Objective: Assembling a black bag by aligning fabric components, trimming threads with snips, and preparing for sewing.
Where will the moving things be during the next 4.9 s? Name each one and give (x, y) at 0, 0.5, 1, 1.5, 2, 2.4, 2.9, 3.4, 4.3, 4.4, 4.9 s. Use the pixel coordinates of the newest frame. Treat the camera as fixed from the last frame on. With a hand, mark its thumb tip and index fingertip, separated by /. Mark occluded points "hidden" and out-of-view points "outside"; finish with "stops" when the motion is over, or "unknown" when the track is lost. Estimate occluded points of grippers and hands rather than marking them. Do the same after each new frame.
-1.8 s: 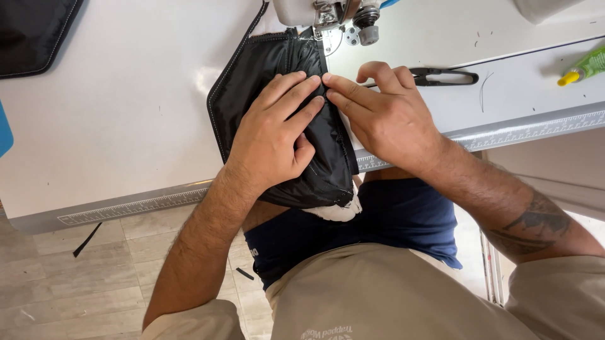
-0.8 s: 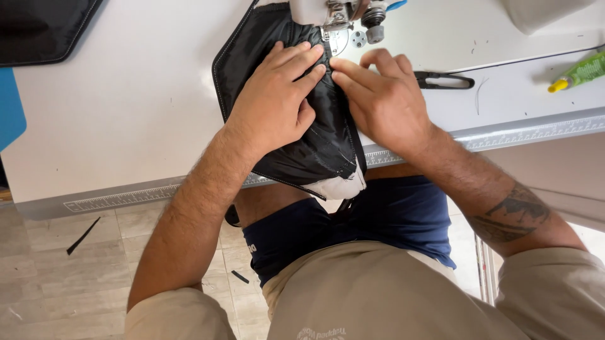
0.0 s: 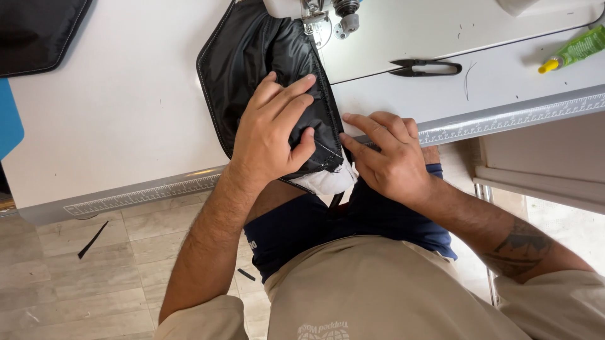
black fabric bag with white ends: (269, 93) (270, 91) (265, 89) (255, 82) (253, 74) (259, 74) (261, 70) (259, 66) (258, 64) (257, 65) (245, 41)
black binding tape strip: (346, 156) (349, 153) (350, 151) (349, 154) (349, 150) (355, 158) (344, 175) (348, 171) (353, 163) (352, 163) (345, 151)
left hand: (314, 125)/(313, 98) (313, 132)/(320, 100) (313, 132)/(317, 100) (306, 114)/(312, 82) (310, 103)/(318, 101) (290, 107)/(316, 93) (298, 108)/(316, 96) (306, 107)/(319, 97) (303, 112)/(314, 77) (303, 110)/(312, 76) (294, 84)/(303, 55)
right hand: (355, 142)/(342, 138) (352, 86)/(336, 81) (331, 87)/(317, 79) (325, 72)/(310, 64) (357, 135)/(346, 130) (361, 159)/(355, 157) (353, 162)/(351, 161) (337, 86)/(328, 78) (333, 82)/(321, 78) (334, 79)/(321, 77) (332, 59)/(314, 57)

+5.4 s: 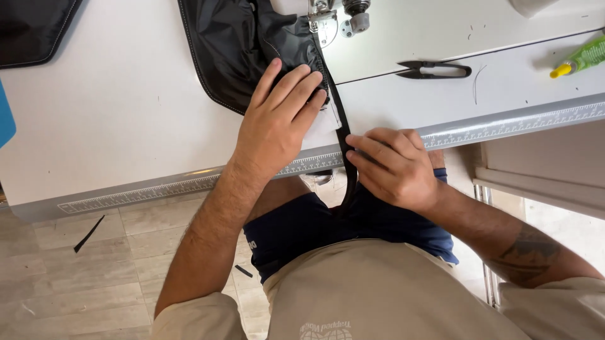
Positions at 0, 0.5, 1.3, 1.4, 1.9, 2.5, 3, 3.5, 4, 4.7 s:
black fabric bag with white ends: (251, 47) (251, 41) (237, 36) (235, 32) (233, 16) (242, 24) (239, 13) outside stops
black binding tape strip: (348, 161) (345, 165) (340, 148) (340, 150) (340, 148) (344, 150) (342, 144) (333, 145) (338, 150) (337, 144)
left hand: (318, 99)/(322, 94) (318, 97)/(322, 92) (311, 97)/(314, 89) (312, 97)/(314, 88) (310, 98)/(313, 87) (311, 98)/(319, 86) (309, 86)/(320, 72) (300, 66)/(312, 57) (312, 88)/(319, 81) (321, 90)/(322, 83)
right hand: (356, 159)/(351, 154) (358, 159)/(350, 154) (337, 97)/(318, 86) (337, 97)/(318, 85) (338, 94)/(317, 84) (342, 92)/(322, 84) (343, 82)/(320, 69) (344, 90)/(328, 85) (349, 149)/(338, 145) (351, 81)/(334, 75)

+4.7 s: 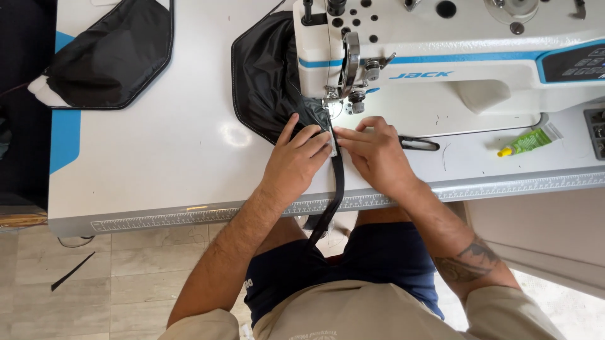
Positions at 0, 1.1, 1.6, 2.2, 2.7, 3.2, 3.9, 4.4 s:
black fabric bag with white ends: (272, 83) (272, 80) (270, 66) stops
black binding tape strip: (337, 194) (324, 192) (307, 191) (307, 197) (322, 192) (313, 193) (306, 197) (305, 199)
left hand: (328, 151)/(329, 146) (319, 153)/(327, 148) (315, 138)/(326, 131) (313, 137)/(327, 134) (316, 137)/(329, 132) (317, 147)/(323, 144) (310, 143)/(322, 129) (312, 139)/(325, 120)
right hand: (351, 146)/(339, 141) (344, 147)/(330, 140) (342, 139)/(328, 128) (340, 148)/(332, 146) (339, 160)/(335, 161) (343, 156)/(326, 141) (335, 156)/(325, 135) (334, 158)/(323, 144)

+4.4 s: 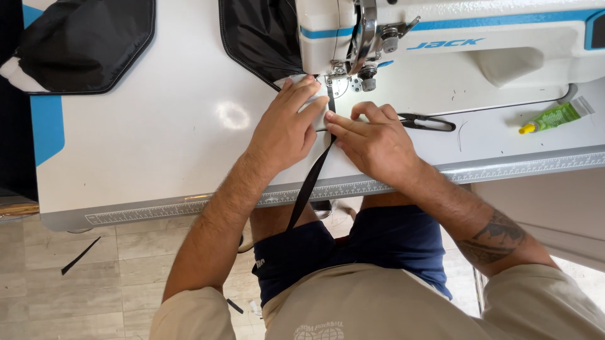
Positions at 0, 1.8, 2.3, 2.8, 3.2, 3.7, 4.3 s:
black fabric bag with white ends: (263, 33) (260, 31) (246, 33) (204, 116) (192, 128) (183, 137) (183, 151)
black thread snips: (425, 122) (425, 122) (425, 122) (425, 122) (409, 124) (378, 138) (328, 146)
black binding tape strip: (308, 184) (313, 179) (335, 160) (336, 233) (332, 220) (333, 203) (330, 216)
left hand: (313, 118)/(328, 97) (324, 127)/(332, 99) (325, 154)/(330, 121) (307, 215)/(307, 182) (298, 164)/(288, 147) (304, 144)/(296, 158) (302, 138)/(295, 153)

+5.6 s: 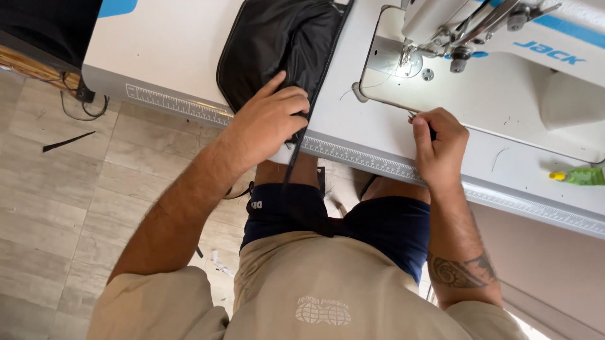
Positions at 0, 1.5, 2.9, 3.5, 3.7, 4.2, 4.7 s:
black fabric bag with white ends: (276, 52) (257, 78) (268, 100) (290, 99) (291, 98) (264, 67) (259, 86)
black thread snips: (424, 126) hidden hidden (409, 134) (392, 122) (463, 106) (467, 104)
black binding tape strip: (291, 198) (241, 166) hidden hidden hidden hidden hidden
left hand: (309, 125)/(308, 115) (232, 167)/(233, 168) (336, 143)/(368, 104) (398, 105)/(386, 107) (396, 104)/(385, 106) (382, 88)/(368, 84) (395, 148)/(391, 103)
right hand: (419, 114)/(410, 122) (279, 167)/(294, 182) (403, 149)/(382, 163) (399, 130)/(412, 132) (381, 121)/(393, 124) (446, 113)/(467, 104) (451, 105)/(465, 93)

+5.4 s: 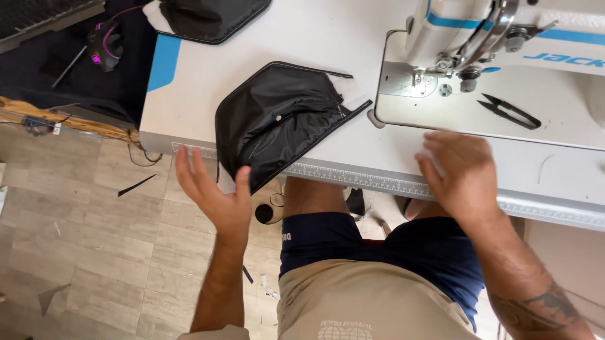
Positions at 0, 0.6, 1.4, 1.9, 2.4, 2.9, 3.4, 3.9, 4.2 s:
black fabric bag with white ends: (274, 123) (299, 143) (300, 144) (323, 171) (311, 166) (307, 165) (300, 174) (318, 197) (307, 179)
left hand: (250, 167)/(202, 148) (261, 182)/(228, 166) (254, 163)/(256, 161) (296, 208)/(280, 183) (285, 190)/(287, 172) (262, 183)/(276, 173) (235, 168)/(244, 163) (236, 154)/(242, 148) (223, 152)/(228, 151)
right hand: (418, 151)/(424, 145) (333, 159)/(332, 139) (338, 168)/(342, 158) (334, 174)/(336, 167) (329, 188)/(335, 177) (337, 173)/(340, 177) (360, 198)/(366, 157) (393, 193)/(383, 163) (416, 155)/(415, 145)

